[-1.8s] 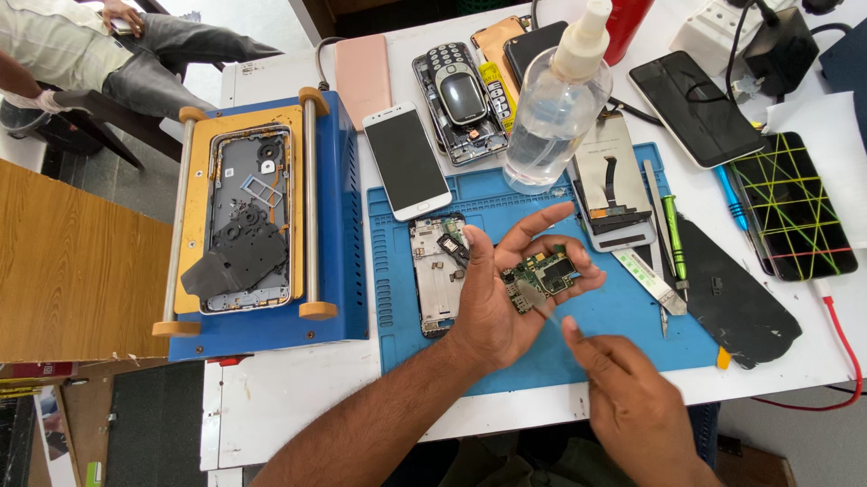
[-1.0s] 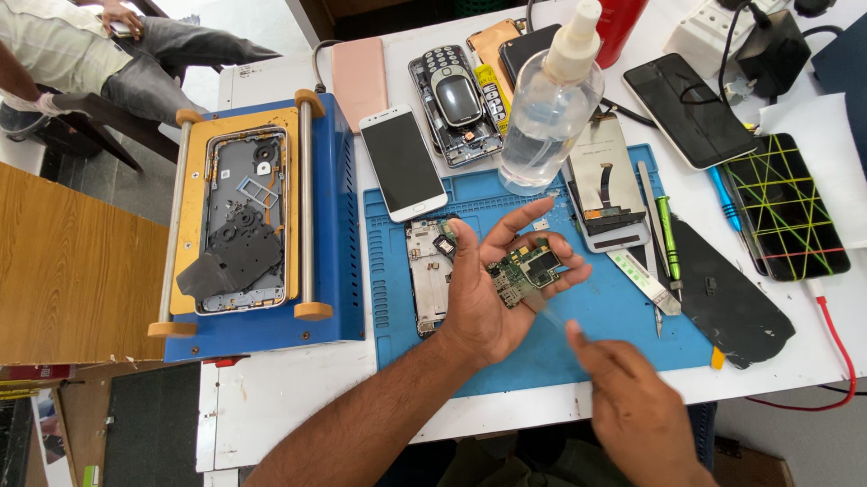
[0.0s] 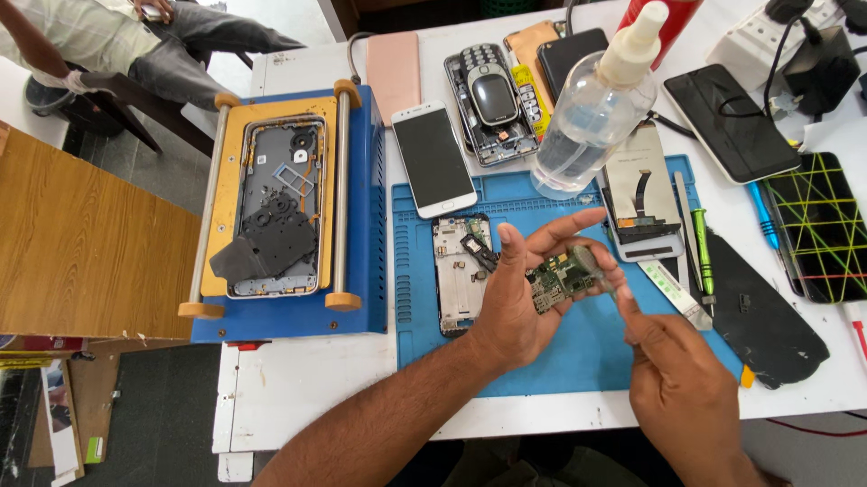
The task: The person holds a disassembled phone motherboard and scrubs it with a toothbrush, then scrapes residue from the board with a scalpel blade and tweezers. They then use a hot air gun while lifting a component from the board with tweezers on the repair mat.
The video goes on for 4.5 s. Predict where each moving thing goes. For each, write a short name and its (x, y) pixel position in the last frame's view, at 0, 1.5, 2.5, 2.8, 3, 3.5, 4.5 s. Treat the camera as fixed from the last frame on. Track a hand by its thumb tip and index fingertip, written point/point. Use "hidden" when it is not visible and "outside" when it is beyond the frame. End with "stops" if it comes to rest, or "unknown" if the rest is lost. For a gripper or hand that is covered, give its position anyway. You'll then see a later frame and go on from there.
green toothbrush: (616, 300) (646, 310) (616, 330) (627, 316) (595, 332) (586, 339) (586, 335)
left hand: (498, 226)/(597, 220) (483, 217)/(580, 204) (480, 214)/(574, 202) (480, 216)/(572, 203) (482, 216)/(574, 202) (479, 223)/(581, 202) (481, 224)/(588, 204)
right hand: (635, 350)/(611, 308) (654, 351)/(658, 311) (638, 379)/(622, 328) (643, 359)/(632, 317) (615, 372)/(598, 339) (622, 379)/(594, 340) (607, 369)/(596, 326)

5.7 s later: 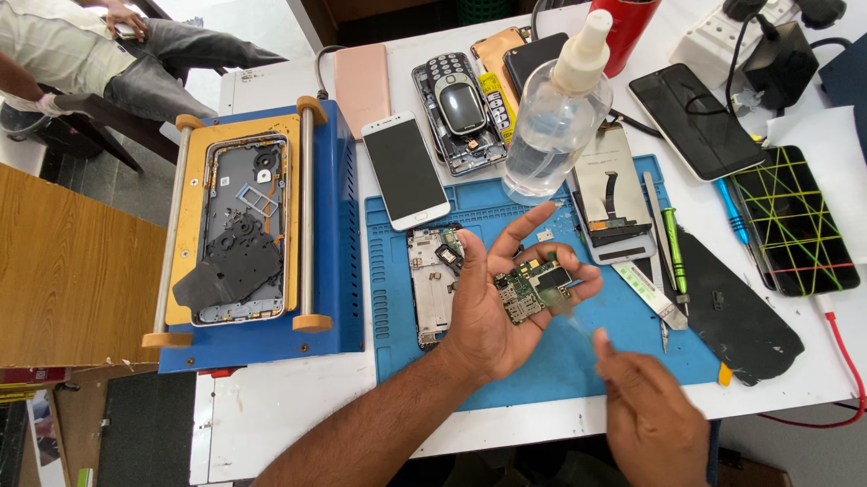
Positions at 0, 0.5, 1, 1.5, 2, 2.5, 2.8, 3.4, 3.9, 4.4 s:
green phone motherboard: (534, 288) (532, 291) (552, 307) (551, 302) (551, 299) (539, 292) (532, 287) (539, 289) (542, 290) (546, 287)
green toothbrush: (588, 335) (556, 361) (675, 343) (640, 340) (623, 325) (617, 328) (586, 346) (607, 322) (603, 307) (606, 307)
left hand: (456, 233)/(550, 212) (458, 237)/(550, 211) (474, 241)/(573, 216) (472, 240)/(574, 214) (479, 236)/(572, 216) (469, 232)/(559, 209) (456, 228)/(552, 205) (459, 236)/(555, 209) (467, 235)/(562, 207) (477, 237)/(569, 211)
right hand: (603, 376)/(590, 339) (581, 402)/(564, 366) (650, 370)/(660, 323) (646, 372)/(644, 330) (633, 360)/(624, 322) (632, 372)/(619, 326) (605, 387)/(590, 345) (622, 366)/(604, 333) (619, 340)/(606, 303) (616, 341)/(610, 305)

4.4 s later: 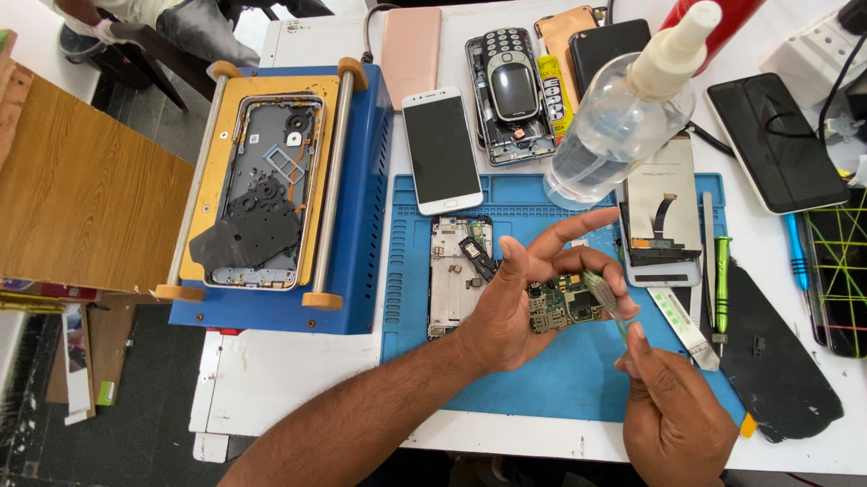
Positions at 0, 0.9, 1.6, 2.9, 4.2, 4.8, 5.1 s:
green phone motherboard: (566, 302) (555, 299) (561, 294) (389, 218) (537, 294) (532, 289) (530, 286)
green toothbrush: (625, 329) (621, 322) (595, 303) (483, 207) (561, 324) (536, 345) (589, 327)
left hand: (502, 238)/(607, 223) (505, 263)/(607, 224) (553, 320)/(598, 221) (252, 235)/(360, 127) (466, 213)/(589, 223) (457, 210)/(579, 217) (453, 206)/(574, 212)
right hand: (629, 365)/(630, 328) (584, 335)/(590, 314) (564, 318)/(572, 302) (487, 241)/(495, 234) (571, 384)/(566, 321) (565, 401)/(545, 335) (597, 387)/(589, 327)

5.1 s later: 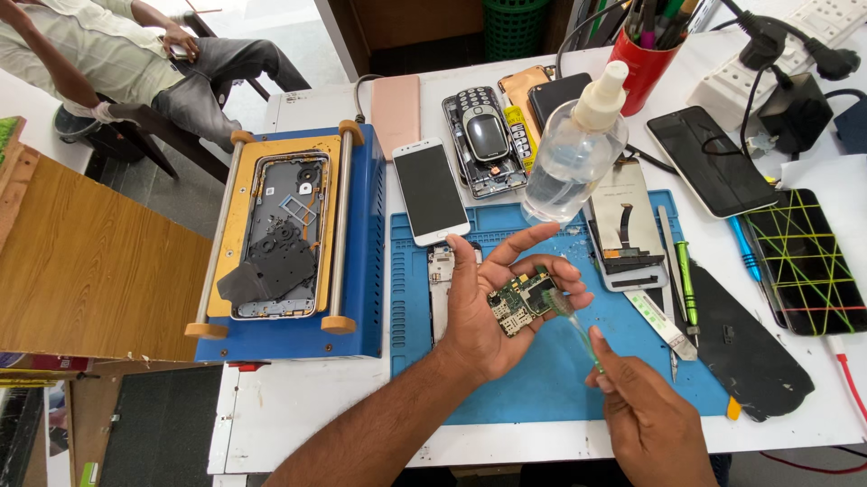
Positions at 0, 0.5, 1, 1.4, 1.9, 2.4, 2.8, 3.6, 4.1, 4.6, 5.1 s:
green phone motherboard: (524, 300) (524, 302) (519, 301) (535, 313) (538, 316) (549, 285) (540, 293) (542, 297) (555, 307) (553, 305) (541, 299)
green toothbrush: (584, 338) (547, 367) (554, 357) (571, 340) (620, 327) (554, 320) (627, 340) (605, 346) (616, 325) (561, 349) (581, 343)
left hand: (447, 235)/(554, 231) (444, 235)/(551, 223) (440, 236)/(538, 217) (462, 242)/(569, 232) (467, 242)/(571, 231) (483, 243)/(567, 231) (468, 235)/(568, 261) (474, 237)/(561, 272) (483, 244)/(601, 276) (485, 248)/(599, 285) (466, 239)/(569, 276)
right hand: (600, 397)/(584, 338) (583, 397)/(562, 366) (596, 398)/(570, 349) (594, 388)/(571, 338) (596, 362)/(607, 326) (561, 335)/(573, 314) (644, 376)/(640, 331) (622, 387)/(604, 347) (621, 373)/(607, 335) (592, 382)/(575, 338) (608, 387)/(591, 341)

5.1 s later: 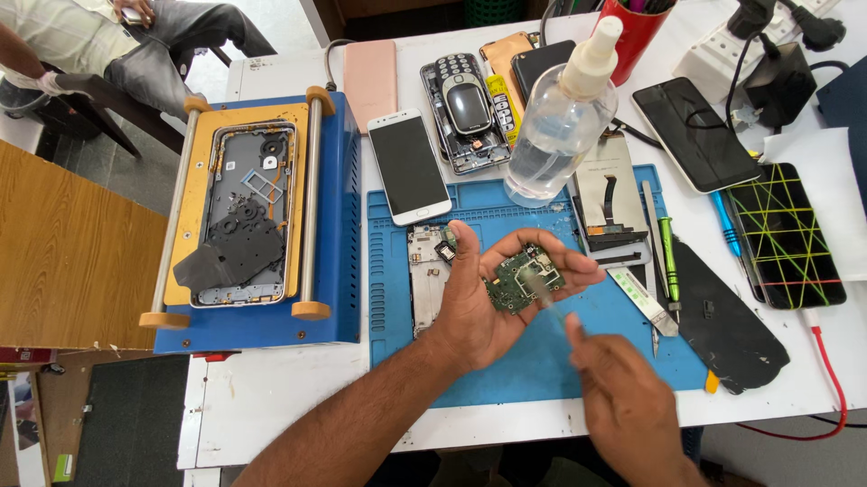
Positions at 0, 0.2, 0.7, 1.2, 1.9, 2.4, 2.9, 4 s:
green phone motherboard: (524, 277) (521, 273) (525, 281) (530, 280) (466, 233) (479, 241) (505, 263) (508, 265)
green toothbrush: (564, 321) (597, 303) (537, 353) (606, 336) (618, 286) (705, 244) (684, 233) (688, 236)
left hand: (447, 216)/(552, 254) (444, 218)/(542, 248) (446, 219)/(547, 253) (450, 221)/(550, 261) (390, 205)/(480, 203) (405, 205)/(494, 209) (442, 217)/(529, 239) (445, 218)/(531, 242)
right hand: (589, 362)/(574, 318) (603, 353)/(590, 329) (559, 393)/(543, 351) (607, 371)/(614, 334) (624, 322)/(625, 279) (686, 288)/(696, 259) (705, 267)/(700, 252) (637, 345)/(645, 330)

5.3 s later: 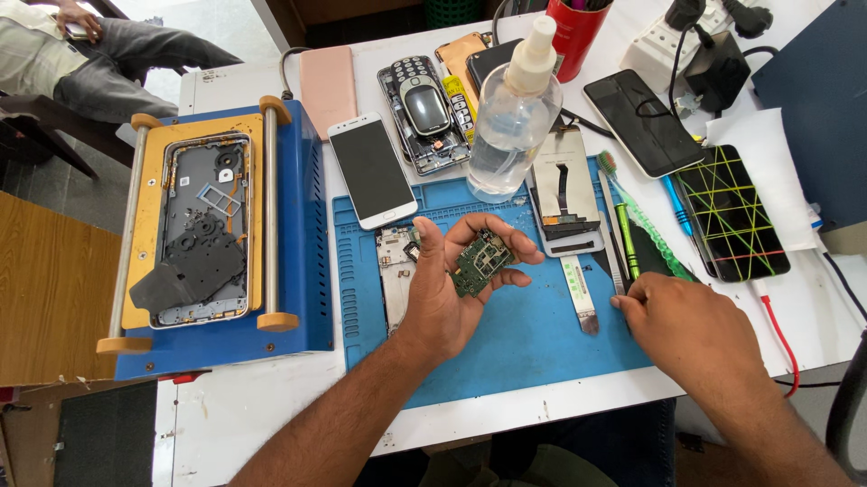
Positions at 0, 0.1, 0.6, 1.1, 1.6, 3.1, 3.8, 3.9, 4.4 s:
green phone motherboard: (481, 262) (482, 263) (497, 271) (474, 245) stops
long metal tweezers: (612, 233) (613, 233) (675, 261) (669, 259) (551, 230) (559, 250) (538, 312) stops
left hand: (417, 218)/(504, 236) (417, 219)/(506, 237) (422, 216)/(519, 239) (394, 200)/(491, 220) (380, 204)/(473, 206) (381, 204)/(478, 211) stops
right hand: (621, 306)/(639, 317) (623, 308)/(640, 317) (733, 294)/(724, 304) (633, 283)/(619, 273) (495, 258)/(495, 246) (498, 275)/(498, 263) (482, 310)/(486, 294) stops

